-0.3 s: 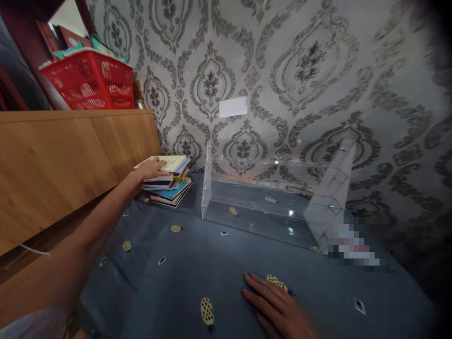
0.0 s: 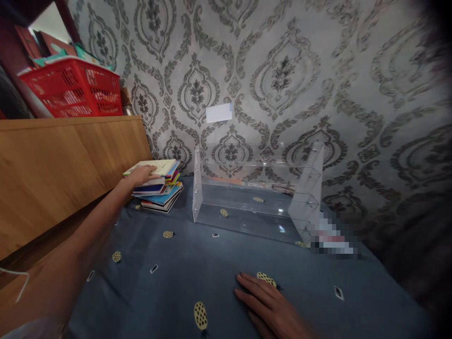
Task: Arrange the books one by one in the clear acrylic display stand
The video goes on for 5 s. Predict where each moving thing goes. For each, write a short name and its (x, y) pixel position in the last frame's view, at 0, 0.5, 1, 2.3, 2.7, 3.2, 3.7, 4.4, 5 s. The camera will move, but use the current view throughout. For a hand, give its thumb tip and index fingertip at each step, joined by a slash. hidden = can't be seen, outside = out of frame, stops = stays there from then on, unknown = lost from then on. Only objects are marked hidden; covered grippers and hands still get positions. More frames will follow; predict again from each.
cream and green paperback book: (153, 168) (152, 168) (152, 179) (180, 259) (196, 315) (214, 317) (221, 306) stops
left hand: (161, 174)/(157, 170) (167, 174)/(163, 170) (153, 195)/(158, 187) (169, 276)/(176, 252) (181, 325)/(195, 294) (218, 283)/(228, 259) (212, 277)/(226, 259) (238, 278)/(257, 262) (235, 310)/(264, 314)
right hand: (248, 312)/(231, 292) (249, 313)/(230, 292) (247, 313)/(231, 292) (220, 282)/(212, 258) outside (223, 289)/(215, 269) (249, 290)/(244, 263) (253, 284)/(246, 255) (261, 280)/(247, 254)

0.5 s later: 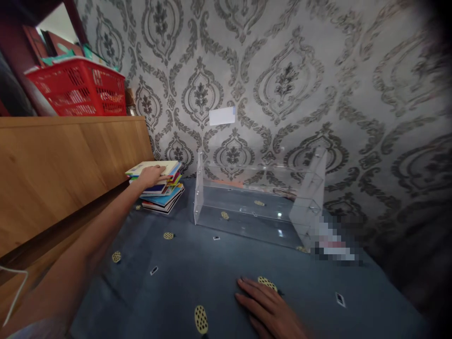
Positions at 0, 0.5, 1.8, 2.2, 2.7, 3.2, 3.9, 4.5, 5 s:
cream and green paperback book: (154, 169) (154, 179) (182, 262) (198, 319) (216, 321) (222, 310) stops
left hand: (170, 175)/(165, 171) (155, 196)/(160, 188) (170, 278)/(177, 254) (182, 329)/(196, 298) (219, 286)/(230, 263) (213, 280)/(228, 263) (240, 282)/(259, 266) (237, 314)/(266, 320) outside
right hand: (251, 318)/(232, 297) (249, 319)/(232, 297) (221, 286)/(214, 261) outside (225, 293)/(216, 272) (251, 295)/(246, 267) (255, 289)/(248, 259) (263, 285)/(250, 258) (260, 286)/(249, 259)

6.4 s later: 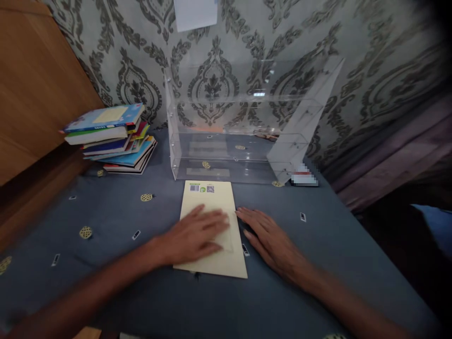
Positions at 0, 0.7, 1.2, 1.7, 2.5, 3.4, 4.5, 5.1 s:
cream and green paperback book: (210, 226) (210, 226) (210, 226) (210, 226) (210, 226) (210, 226) (208, 235) (202, 233)
left hand: (219, 244)/(228, 222) (191, 197)/(193, 188) (193, 214)/(195, 203) (219, 281)/(219, 251) (219, 277)/(221, 264) (206, 204)/(209, 191) (243, 235)/(240, 227) (241, 242)/(237, 227)
right hand: (248, 231)/(234, 212) (239, 231)/(229, 217) (238, 230)/(227, 216) (237, 238)/(226, 229) (240, 232)/(230, 227) (236, 192)/(228, 188) (268, 213)/(253, 207) (256, 237)/(241, 232)

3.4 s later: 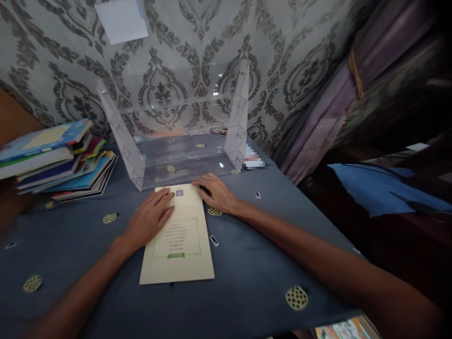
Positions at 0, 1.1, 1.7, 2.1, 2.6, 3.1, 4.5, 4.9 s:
cream and green paperback book: (177, 234) (171, 239) (167, 239) (164, 243) (171, 229) (172, 226) outside outside
left hand: (172, 208)/(175, 195) (205, 228)/(204, 222) (206, 235)/(203, 222) (168, 228)/(170, 211) (173, 217)/(169, 205) (185, 275)/(189, 254) outside/(178, 332) outside
right hand: (199, 189)/(192, 187) (222, 201)/(211, 199) (216, 226)/(204, 225) (205, 217)/(197, 217) (191, 190)/(186, 192) (197, 228)/(185, 227) outside outside

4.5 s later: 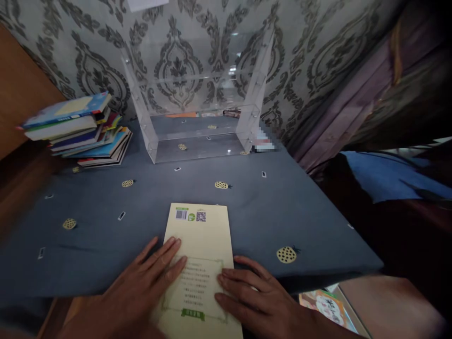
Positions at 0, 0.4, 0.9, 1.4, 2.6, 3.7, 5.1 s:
cream and green paperback book: (198, 268) (189, 271) (201, 170) (197, 199) (174, 208) (174, 208) (177, 193)
left hand: (168, 327)/(187, 260) outside/(169, 269) (172, 174)/(177, 176) (172, 180)/(171, 181) (213, 191)/(208, 178) (211, 195)/(211, 182) (179, 226)/(190, 207)
right hand: (235, 303)/(219, 296) (231, 298)/(210, 273) (219, 166)/(215, 166) (208, 180)/(210, 181) (222, 170)/(210, 165) (219, 176)/(210, 174) (204, 183)/(194, 179)

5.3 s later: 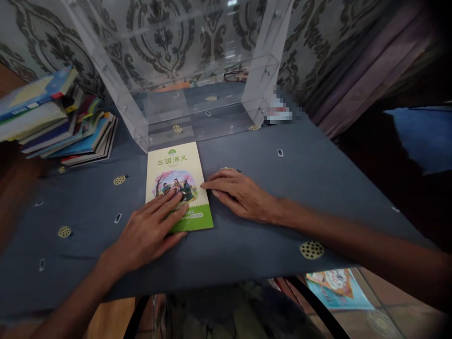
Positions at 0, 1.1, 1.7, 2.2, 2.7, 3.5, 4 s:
left hand: (182, 228)/(192, 206) (156, 196)/(162, 184) (156, 195)/(161, 181) (155, 195)/(161, 180) (155, 198)/(160, 182) (192, 155)/(201, 148) (202, 216)/(219, 208)
right hand: (213, 192)/(197, 189) (208, 211)/(199, 208) (209, 213)/(200, 209) (194, 176)/(187, 166) (191, 157)/(182, 151) (205, 148)/(191, 142) (200, 151)/(190, 146)

